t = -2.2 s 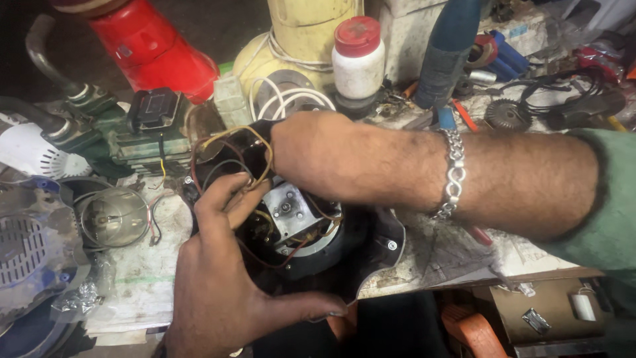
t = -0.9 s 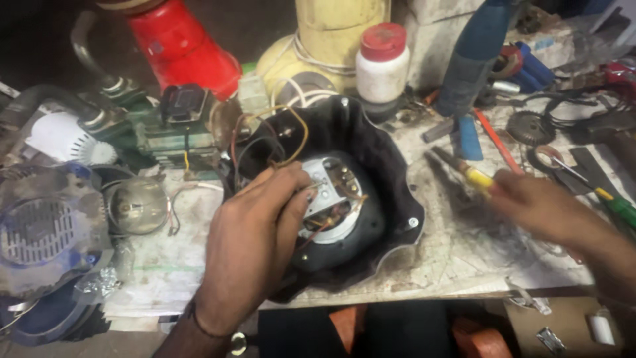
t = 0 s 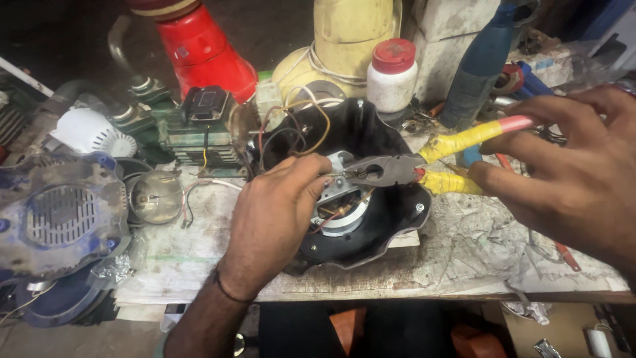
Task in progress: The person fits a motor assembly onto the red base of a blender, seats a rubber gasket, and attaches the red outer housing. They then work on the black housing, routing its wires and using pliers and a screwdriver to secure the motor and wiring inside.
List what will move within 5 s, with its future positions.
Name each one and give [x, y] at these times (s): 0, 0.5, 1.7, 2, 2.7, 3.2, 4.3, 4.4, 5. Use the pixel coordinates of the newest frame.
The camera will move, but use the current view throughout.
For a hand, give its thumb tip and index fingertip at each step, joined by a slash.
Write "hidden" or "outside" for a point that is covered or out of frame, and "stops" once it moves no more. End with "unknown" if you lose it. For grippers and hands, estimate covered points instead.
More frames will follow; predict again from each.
black blender housing with motor and wires: [338, 189] [336, 201] [376, 246] [379, 251] [380, 252] [381, 252] [386, 260] [387, 260] [381, 262]
pliers with yellow and red handles: [429, 169] [462, 159] [443, 212] [444, 216] [447, 217] [447, 217] [453, 221] [453, 220] [511, 218]
small metal screw: [335, 174] [363, 155] hidden hidden hidden hidden hidden hidden hidden
left hand: [326, 181]/[326, 168] [367, 288]/[323, 155] [398, 333]/[410, 252] [406, 321]/[411, 259] [408, 322]/[413, 264] [409, 320]/[412, 266] [418, 315]/[417, 272] [418, 315]/[417, 272] outside/[411, 266]
right hand: [489, 185]/[475, 168] [518, 181]/[493, 163] [499, 257]/[488, 210] [498, 268]/[474, 210] [493, 266]/[472, 211] [495, 276]/[470, 218] [493, 272]/[471, 218] [495, 272]/[473, 218] [579, 265]/[543, 228]

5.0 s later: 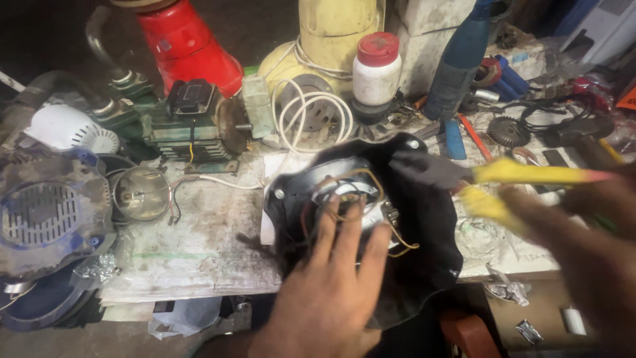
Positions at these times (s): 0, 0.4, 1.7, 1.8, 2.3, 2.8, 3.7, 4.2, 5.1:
black blender housing with motor and wires: [363, 224] [327, 175] [334, 157] [334, 156] [323, 159] [321, 157] [320, 158] [322, 159] [321, 151]
pliers with yellow and red handles: [477, 182] [439, 177] [431, 185] stops
green-handled screwdriver: [590, 211] [590, 211] [450, 35] [426, 27] [344, 32] [335, 39] [322, 51] [323, 45] [328, 46]
left hand: [379, 326]/[388, 222] [326, 263]/[335, 148] [353, 159]/[347, 134] [354, 159]/[351, 128] [338, 164]/[345, 110] [338, 163]/[349, 141] [336, 165]/[335, 146] [338, 165]/[333, 126] [356, 183]/[319, 82]
right hand: [535, 220]/[504, 189] [450, 200]/[452, 193] [479, 77]/[464, 50] [446, 58]/[447, 31] [355, 78]/[352, 19] [354, 85]/[351, 31] [342, 99]/[328, 47] [348, 82]/[335, 47] [352, 82]/[336, 43]

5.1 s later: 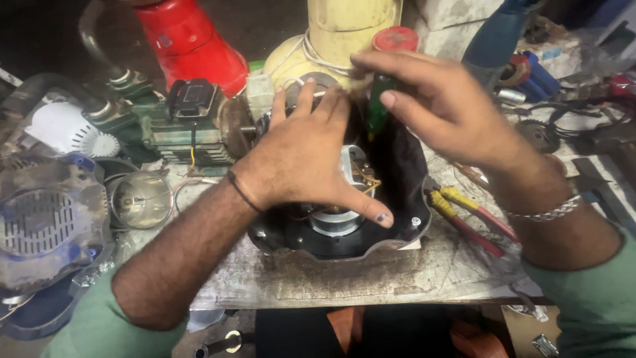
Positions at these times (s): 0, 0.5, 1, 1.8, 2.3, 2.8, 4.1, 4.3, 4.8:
black blender housing with motor and wires: [338, 181] [339, 180] [337, 183] [336, 183] [336, 182] [335, 183] [325, 187] [316, 182] [300, 180]
green-handled screwdriver: [378, 104] [382, 100] [377, 102] [379, 102] [382, 101] [376, 99] [375, 114] [380, 115] [359, 140]
left hand: [379, 223]/[336, 97] [388, 208]/[341, 95] [387, 206]/[342, 96] [386, 174]/[339, 95] [387, 179]/[339, 93] [385, 181]/[336, 96] [425, 252]/[412, 205] [387, 249]/[383, 224] [304, 259]/[310, 241]
right hand: [381, 105]/[362, 57] [380, 104]/[367, 49] [365, 123]/[353, 64] [372, 116]/[365, 54] [373, 116]/[364, 60] [372, 114]/[363, 57] [374, 127]/[357, 73] [376, 133]/[364, 73] [354, 162]/[330, 107]

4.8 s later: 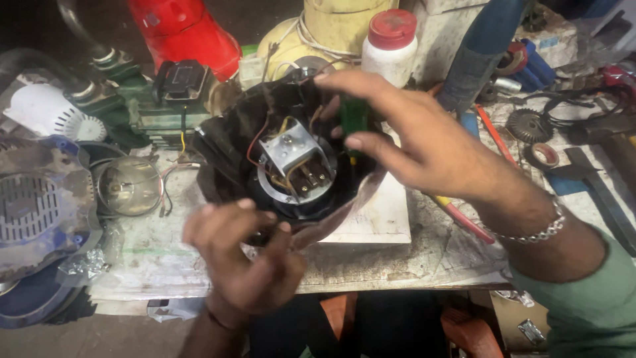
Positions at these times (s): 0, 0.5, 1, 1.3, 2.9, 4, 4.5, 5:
black blender housing with motor and wires: [293, 161] [293, 171] [306, 190] [317, 194] [311, 191] [323, 210] [334, 217] [327, 214]
pliers with yellow and red handles: [457, 213] [457, 213] [457, 213] [457, 213] [457, 213] hidden [438, 235] [409, 234]
green-handled screwdriver: [354, 119] [385, 165] [414, 194] [415, 206] hidden [494, 188] stops
left hand: [296, 241]/[303, 222] [358, 226]/[354, 219] [355, 260]/[367, 245] [368, 272]/[375, 255] [355, 265]/[368, 252] [389, 300]/[402, 285] [405, 315]/[417, 285] [404, 309]/[415, 279]
right hand: [348, 143]/[324, 83] [372, 179]/[360, 127] [400, 212]/[410, 156] [402, 208]/[411, 160] [550, 184]/[602, 171] unknown

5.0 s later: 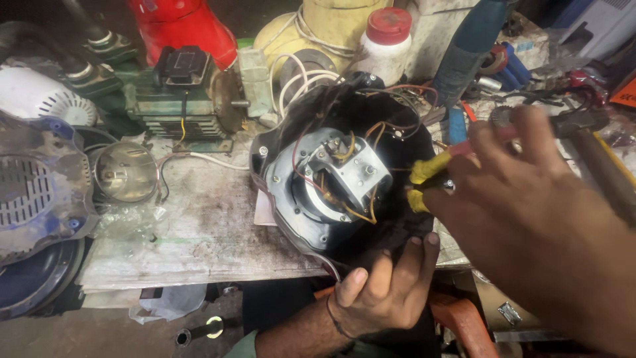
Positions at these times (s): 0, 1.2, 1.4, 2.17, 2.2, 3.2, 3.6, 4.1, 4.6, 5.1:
black blender housing with motor and wires: [344, 179] [346, 178] [343, 174] [351, 175] [351, 175] [312, 141] [315, 138] [311, 139] [310, 145] [311, 147]
pliers with yellow and red handles: [425, 182] [426, 178] [414, 176] [425, 180] [429, 180] [477, 199] [492, 186] [471, 184] stops
left hand: [414, 258]/[424, 231] [416, 256]/[426, 229] [414, 253]/[423, 225] [419, 252]/[429, 226] [419, 252]/[429, 226] [361, 194]/[372, 185] [360, 193]/[372, 185] [360, 194]/[369, 184] [342, 225]/[317, 205] [322, 236]/[294, 190]
right hand: [474, 232]/[446, 189] [473, 214]/[480, 202] [480, 220]/[477, 206] [503, 217]/[499, 207] [496, 213]/[492, 201] [506, 244]/[500, 225] [499, 229]/[498, 211] [544, 202]/[547, 195] [557, 188]/[561, 188] [374, 198]/[370, 180]

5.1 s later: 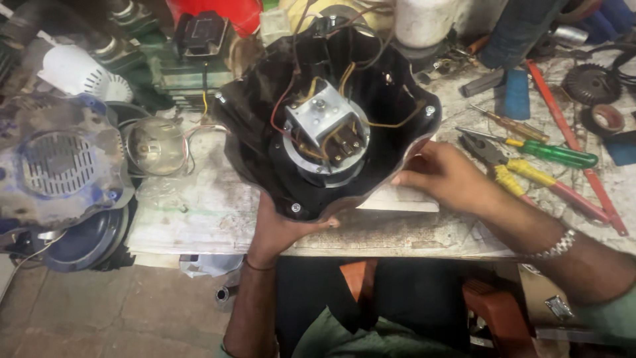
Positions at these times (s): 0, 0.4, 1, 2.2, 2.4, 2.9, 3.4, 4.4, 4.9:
left hand: [335, 222]/[308, 172] [327, 229]/[308, 166] [327, 224]/[289, 156] [404, 199]/[397, 163] [400, 195]/[398, 163] [389, 194]/[396, 167] [393, 195]/[403, 168] [396, 201]/[405, 185] [393, 203]/[399, 176]
right hand: [397, 182]/[395, 160] [402, 183]/[406, 179] [403, 181]/[409, 169] [447, 141]/[438, 127] [487, 66]/[474, 53] [432, 155]/[420, 143] [418, 127]/[403, 115] [450, 179]/[423, 160] [439, 178]/[427, 168]

